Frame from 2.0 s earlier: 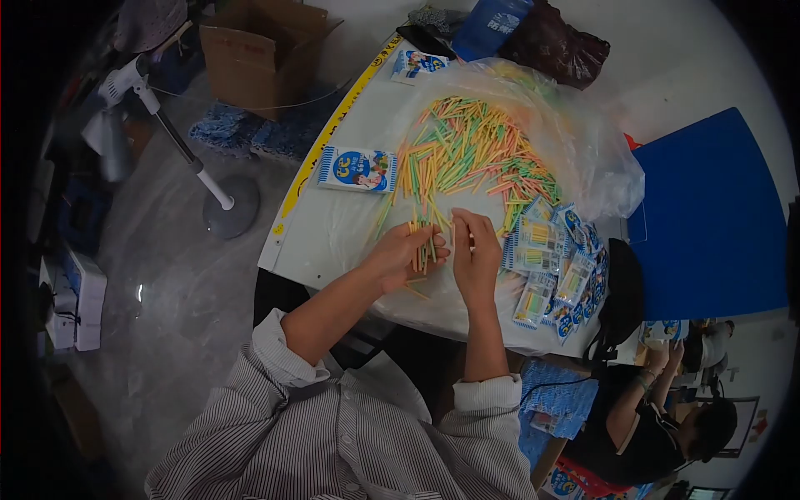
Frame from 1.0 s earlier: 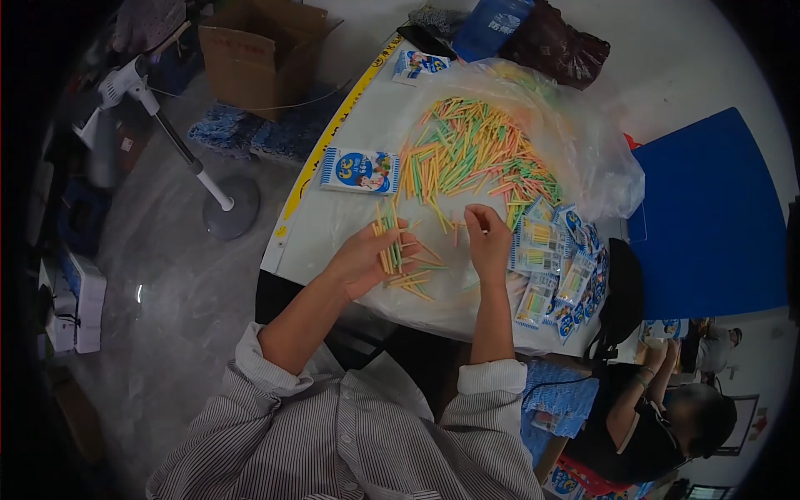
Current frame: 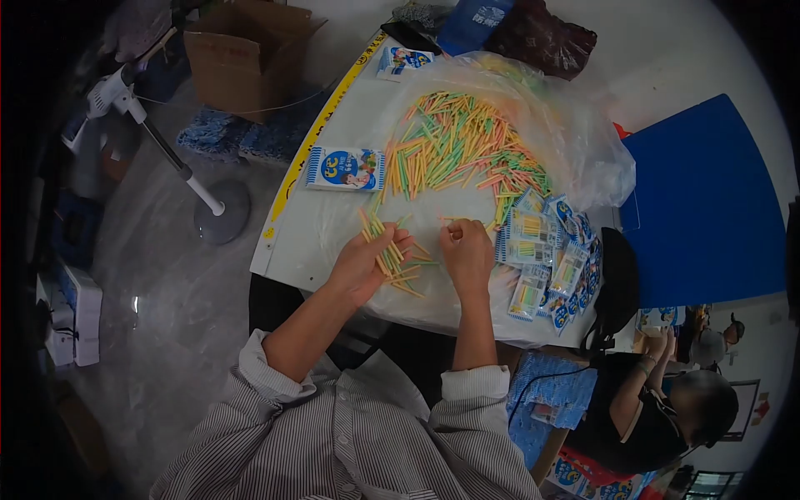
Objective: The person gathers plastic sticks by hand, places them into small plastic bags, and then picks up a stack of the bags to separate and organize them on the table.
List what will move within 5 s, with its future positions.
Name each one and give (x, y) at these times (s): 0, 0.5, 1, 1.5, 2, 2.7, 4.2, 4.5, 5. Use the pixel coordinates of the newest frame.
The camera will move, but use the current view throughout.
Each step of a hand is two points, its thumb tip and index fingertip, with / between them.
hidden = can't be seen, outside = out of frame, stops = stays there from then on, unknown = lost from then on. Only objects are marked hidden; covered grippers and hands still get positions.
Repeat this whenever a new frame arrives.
bunch of colorful plastic sticks: (384, 247) (381, 248) (385, 247) (387, 226) (393, 245) (378, 225) (386, 249) stops
left hand: (387, 229)/(395, 227) (384, 228)/(392, 227) (392, 229)/(399, 226) (392, 207)/(400, 204) (403, 238)/(413, 234) (384, 214)/(398, 211) (391, 255)/(395, 268) stops
right hand: (448, 230)/(455, 232) (472, 224)/(473, 215) (465, 228)/(470, 223) (428, 233)/(431, 216) (440, 213)/(434, 193) (422, 240)/(396, 218) (396, 244)/(397, 235) stops

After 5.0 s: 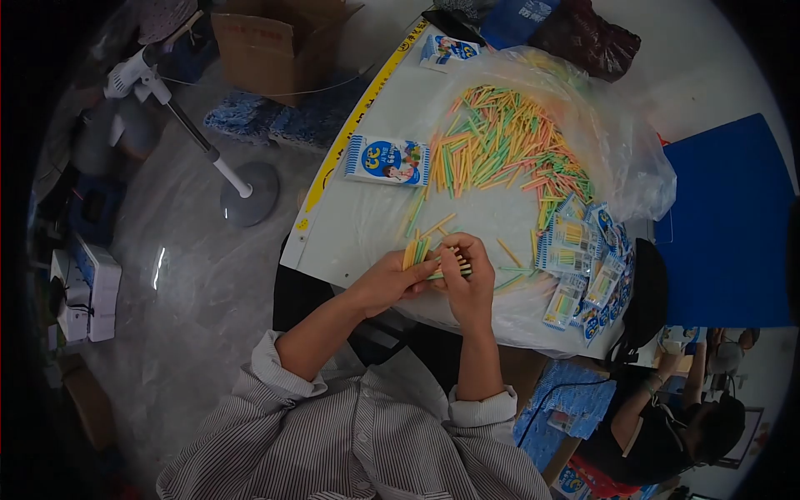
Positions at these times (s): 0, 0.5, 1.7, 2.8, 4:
bunch of colorful plastic sticks: (431, 257) (432, 259) (431, 265) (428, 266) (429, 284)
left hand: (436, 257)/(440, 273) (436, 261)/(439, 273) (433, 271)/(441, 279) (434, 275)/(444, 284) (433, 301)/(442, 305)
right hand: (445, 249)/(442, 244) (440, 250)/(442, 233) (432, 258)/(431, 241) (432, 250)/(430, 242) (423, 275)/(400, 285)

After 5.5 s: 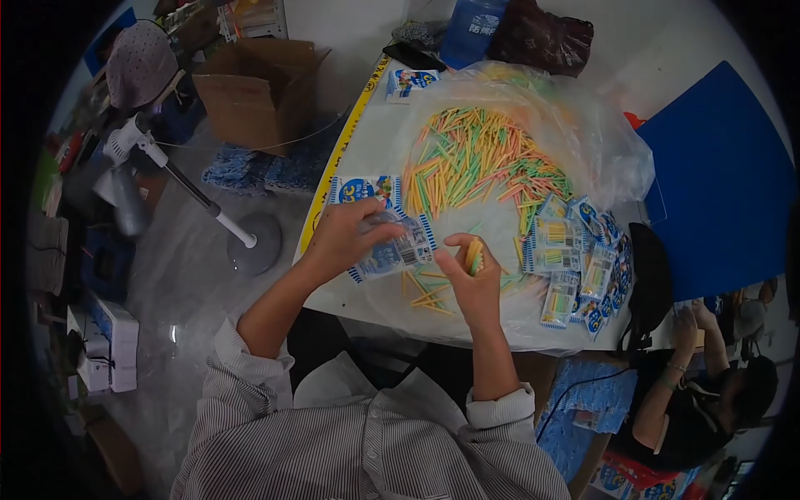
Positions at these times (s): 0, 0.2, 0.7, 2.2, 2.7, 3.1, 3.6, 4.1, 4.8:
bunch of colorful plastic sticks: (474, 256) (461, 262) (505, 308) (479, 282) (447, 293) (455, 273) (451, 286) (441, 280) hidden
small blue-and-white plastic bag: (398, 247) (398, 249) (436, 296) (425, 280) (421, 260) (424, 259) (412, 259) (428, 265) (422, 259)
small blue-and-white plastic bag: (389, 241) (386, 239) (368, 198) stops
left hand: (397, 233)/(388, 222) (387, 221)/(385, 215) (388, 192)/(390, 171) (399, 282)/(404, 263) (409, 280)/(406, 255) (409, 279)/(410, 265) (409, 255)/(403, 250) (430, 273)/(428, 264) (409, 245)/(402, 252)
right hand: (443, 251)/(447, 248) (431, 255)/(430, 256) (478, 302)/(475, 305) (453, 270)/(463, 272) (421, 286)/(427, 286) (434, 273)/(448, 265) (434, 284)/(445, 278) (431, 293)/(455, 270) (431, 254)/(433, 224)

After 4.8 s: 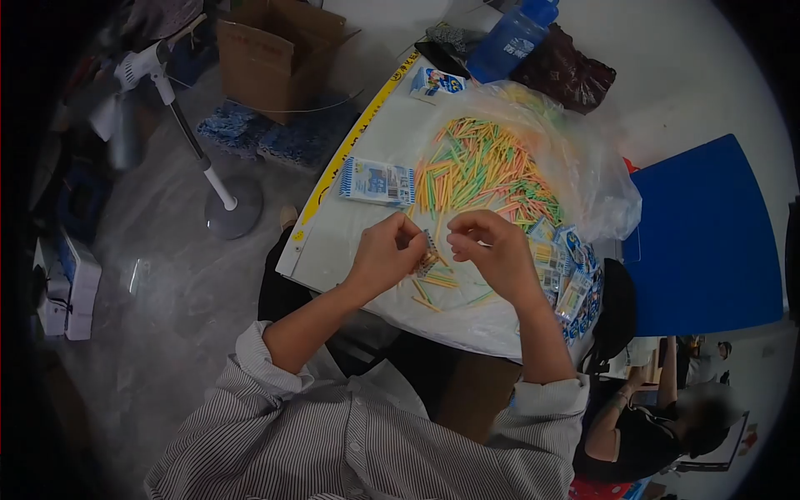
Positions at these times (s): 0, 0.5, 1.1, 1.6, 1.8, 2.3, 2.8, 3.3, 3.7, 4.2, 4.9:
small blue-and-white plastic bag: (424, 254) (439, 248) (433, 276) (522, 254) (561, 239) (550, 234) stops
bunch of colorful plastic sticks: hidden hidden hidden hidden hidden hidden hidden (452, 194) (461, 224) (444, 232) (434, 253)
left hand: (424, 238)/(414, 243) (426, 241)/(413, 234) (437, 287)/(442, 279) (401, 254)/(401, 240) (396, 252)/(397, 241) (394, 250)/(395, 241) (444, 186)/(429, 181) (451, 190)/(440, 187) (448, 232)/(452, 216) (448, 244)/(453, 229) (438, 241)/(447, 246)
right hand: (447, 250)/(452, 223) (463, 262)/(466, 247) (474, 278)/(480, 270) (543, 256)/(545, 253) (581, 237)/(586, 236) (490, 219)/(494, 212) (478, 195)/(480, 204) (454, 188)/(454, 200) (470, 232)/(466, 231) (452, 253)/(457, 241) (467, 262)/(473, 258)

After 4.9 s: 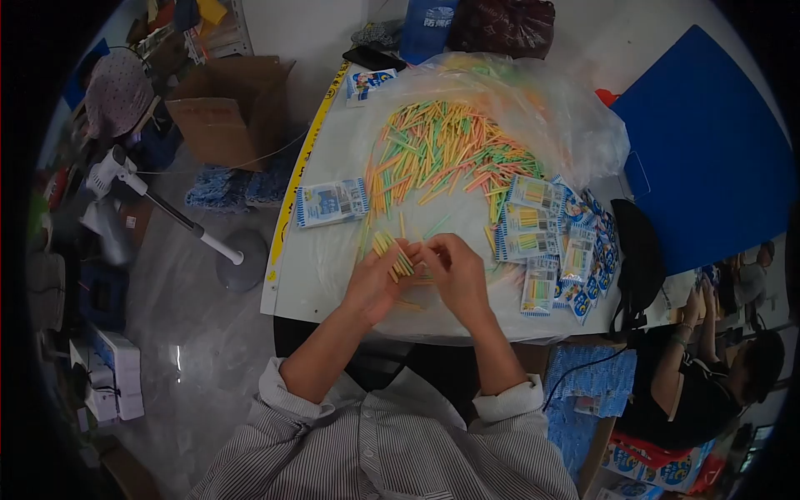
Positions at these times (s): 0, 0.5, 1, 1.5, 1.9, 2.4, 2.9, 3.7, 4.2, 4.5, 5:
bunch of colorful plastic sticks: (392, 255) (360, 253) (384, 273) (341, 262) (363, 270) (352, 262) (378, 293) (371, 283) (371, 285) stops
left hand: (392, 242)/(405, 243) (362, 242)/(374, 237) (391, 265)/(405, 264) (344, 249)/(356, 244) (364, 259)/(379, 255) (357, 255)/(369, 245) (388, 293)/(404, 291) (381, 285)/(393, 299) (380, 288)/(392, 301) stops
right hand: (428, 254)/(433, 248) (407, 234)/(412, 232) (383, 239)/(377, 223) (429, 256)/(431, 250) (404, 266)/(406, 259) (386, 274)/(375, 256) (393, 269)/(391, 267) (386, 275)/(385, 265) (385, 274)/(385, 271) (379, 280)/(379, 276) (379, 281)/(376, 277)

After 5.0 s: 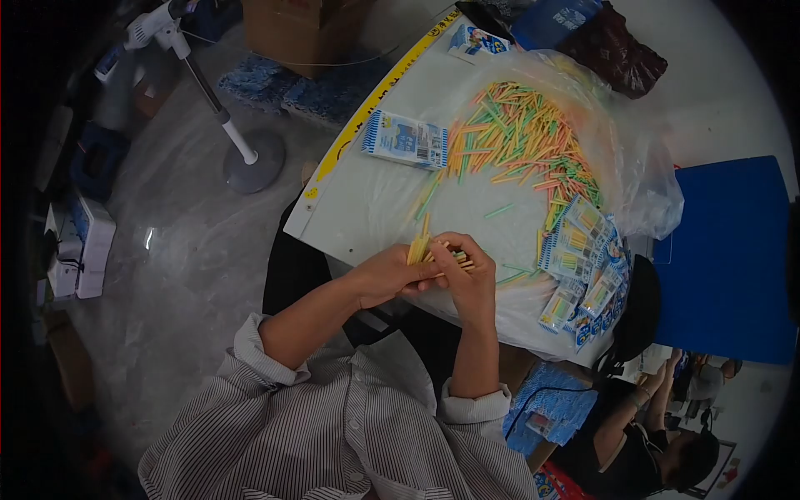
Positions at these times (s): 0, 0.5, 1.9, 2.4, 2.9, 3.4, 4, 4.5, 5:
bunch of colorful plastic sticks: (431, 254) (431, 254) (411, 246) (410, 236) (422, 255) (403, 221) (450, 267) (520, 287) (508, 293)
left hand: (441, 261)/(444, 274) (441, 268)/(445, 275) (422, 253)/(429, 270) (421, 223)/(438, 232) (433, 242)/(448, 251) (411, 214)/(428, 211) (447, 292)/(453, 300) (417, 163)/(428, 141) (418, 157)/(428, 149)
right hand: (441, 246)/(438, 241) (429, 250)/(426, 245) (508, 214)/(507, 208) (473, 229)/(475, 227) (450, 227)/(440, 207) (464, 245)/(427, 216) (442, 260)/(421, 266) (510, 271)/(503, 276) (494, 277)/(488, 280)

